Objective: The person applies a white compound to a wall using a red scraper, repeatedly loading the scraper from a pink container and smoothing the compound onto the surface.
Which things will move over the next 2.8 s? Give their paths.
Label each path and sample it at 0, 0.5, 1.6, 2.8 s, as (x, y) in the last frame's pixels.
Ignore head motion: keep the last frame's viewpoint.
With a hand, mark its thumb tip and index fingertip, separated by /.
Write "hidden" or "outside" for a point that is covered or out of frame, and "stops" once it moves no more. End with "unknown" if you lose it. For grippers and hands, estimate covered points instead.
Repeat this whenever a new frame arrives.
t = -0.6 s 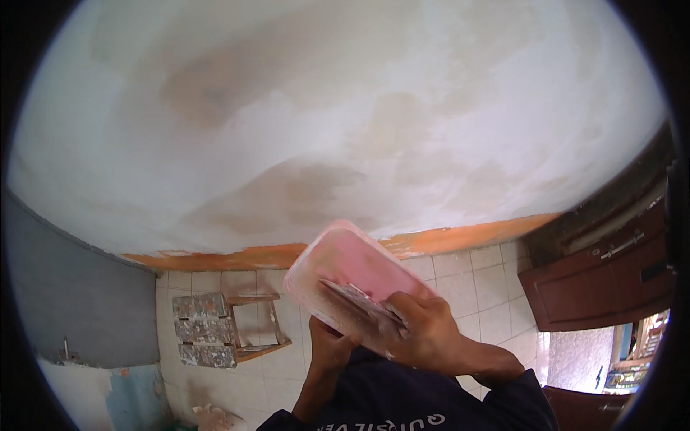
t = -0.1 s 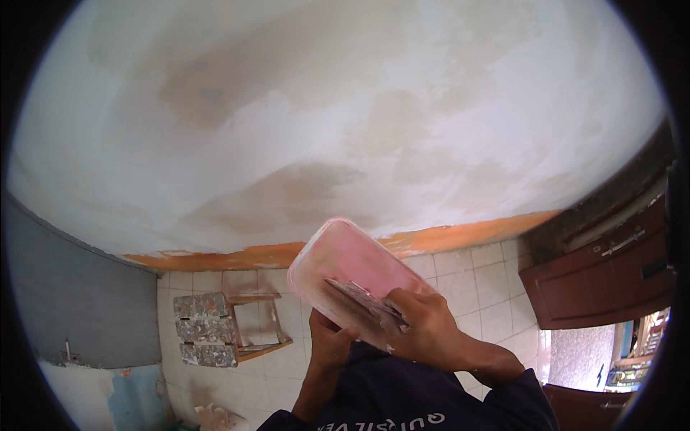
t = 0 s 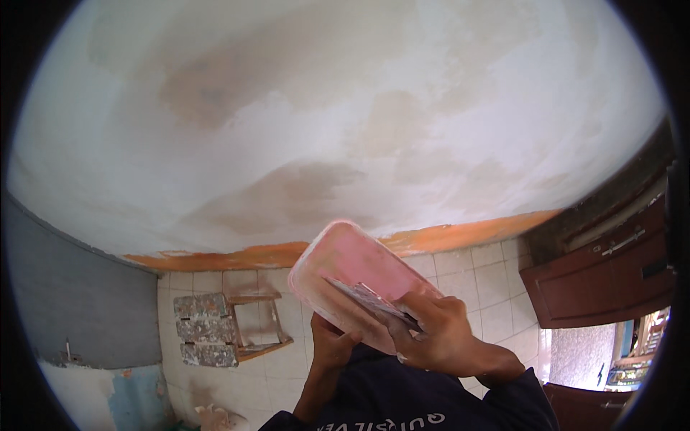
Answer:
flat plastering scraper: (375, 306) (362, 320) (364, 313) (360, 309)
right hand: (388, 321)/(387, 306) (382, 333)/(381, 322) (381, 324)/(383, 314) (380, 319)/(375, 307)

